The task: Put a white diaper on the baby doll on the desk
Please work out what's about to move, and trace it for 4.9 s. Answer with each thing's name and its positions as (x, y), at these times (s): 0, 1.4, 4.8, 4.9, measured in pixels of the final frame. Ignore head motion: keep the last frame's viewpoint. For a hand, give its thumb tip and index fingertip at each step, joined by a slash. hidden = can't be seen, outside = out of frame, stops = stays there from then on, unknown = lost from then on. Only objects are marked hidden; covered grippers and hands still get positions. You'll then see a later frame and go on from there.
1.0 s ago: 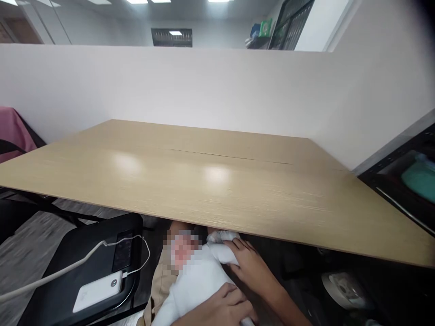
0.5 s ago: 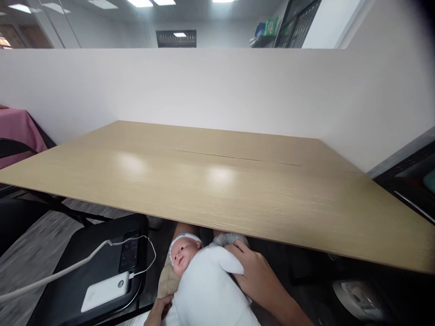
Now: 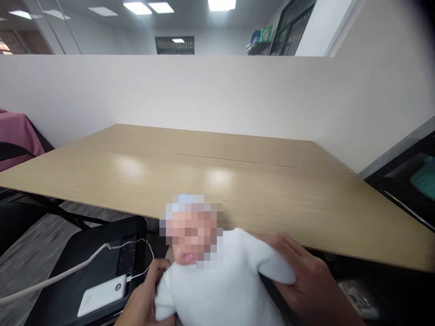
baby doll in white outfit: (221, 303) (225, 174) (223, 153) (223, 153)
left hand: (177, 298)/(178, 260) (204, 167)/(198, 163) unknown
right hand: (268, 261)/(251, 240) (247, 172)/(248, 171) (236, 240)/(234, 232) (235, 233)/(236, 234)

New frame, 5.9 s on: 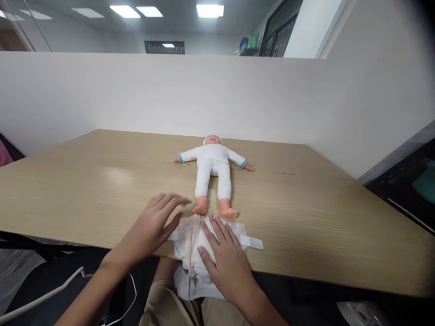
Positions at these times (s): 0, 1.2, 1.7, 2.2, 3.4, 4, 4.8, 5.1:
baby doll in white outfit: (213, 163) (213, 153) (213, 153) (211, 150) (213, 160) (215, 167) stops
white diaper: (206, 256) (215, 241) (211, 202) (211, 190) (212, 186) (211, 188) (216, 165) (213, 166)
left hand: (180, 214)/(191, 203) (228, 173)/(238, 168) (228, 160)/(232, 148) (227, 154)/(230, 145) (187, 202)/(202, 189) (187, 194)/(202, 191) (206, 149)/(203, 156) (209, 149)/(205, 155)
right hand: (202, 246)/(200, 222) (199, 216)/(199, 199) (196, 181)/(199, 170) (206, 169)/(203, 169) (238, 192)/(225, 191) (228, 199)/(222, 186) (229, 153)/(225, 158) (222, 152)/(219, 158)

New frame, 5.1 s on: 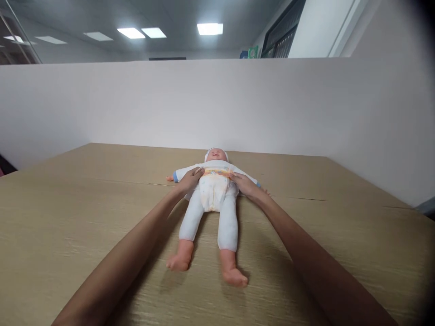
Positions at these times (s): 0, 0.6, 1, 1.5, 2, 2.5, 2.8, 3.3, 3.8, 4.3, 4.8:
white diaper: (215, 190) (218, 218) (215, 222) (214, 224) (214, 223) (213, 226) (213, 225) (214, 227) (217, 225) (213, 219) (213, 219)
left hand: (208, 169)/(204, 176) (213, 181)/(213, 181) (235, 208)/(238, 201) (239, 210)/(238, 203) (241, 219)/(237, 200) (240, 219)/(237, 199) (238, 218)/(234, 198) (238, 217)/(235, 196) (225, 205)/(226, 188) (182, 205)/(175, 206) (179, 207)/(165, 216)
right hand: (226, 172)/(223, 178) (248, 212)/(247, 211) (247, 218)/(251, 217) (248, 219)/(252, 218) (249, 214)/(257, 223) (242, 202)/(248, 213) (234, 197)/(239, 207) (239, 211)/(235, 206) (241, 227)/(232, 205) (220, 200)/(215, 186) (191, 192)/(184, 191)

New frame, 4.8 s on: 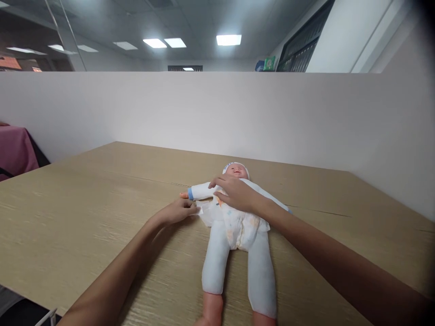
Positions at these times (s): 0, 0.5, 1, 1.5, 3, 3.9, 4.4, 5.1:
left hand: (204, 209)/(190, 215) (210, 192)/(199, 205) (229, 186)/(225, 203) (224, 194)/(220, 196) (235, 242)/(226, 244) (231, 240)/(219, 230) (232, 231)/(229, 229) (216, 219)/(208, 214)
right hand: (216, 195)/(209, 194) (213, 204)/(218, 214) (225, 198)/(237, 204) (232, 194)/(242, 201) (246, 255)/(241, 247) (250, 245)/(256, 246) (250, 242)/(253, 250) (264, 243)/(263, 243)

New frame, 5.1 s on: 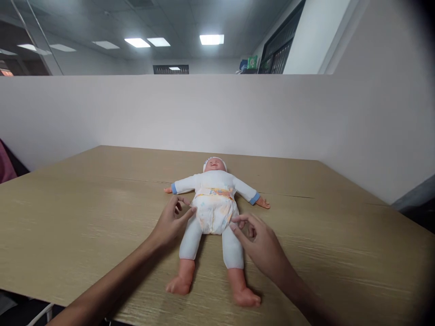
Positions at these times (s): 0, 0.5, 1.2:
left hand: (194, 206)/(189, 203) (228, 193)/(227, 189) (230, 202)/(228, 193)
right hand: (233, 222)/(234, 222) (228, 191)/(235, 201) (227, 191)/(233, 201)

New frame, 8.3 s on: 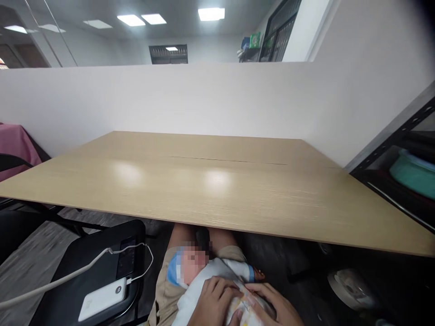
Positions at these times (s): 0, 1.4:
baby doll in white outfit: (224, 297) (221, 289)
left hand: (239, 315)/(243, 297) (267, 309)/(262, 282)

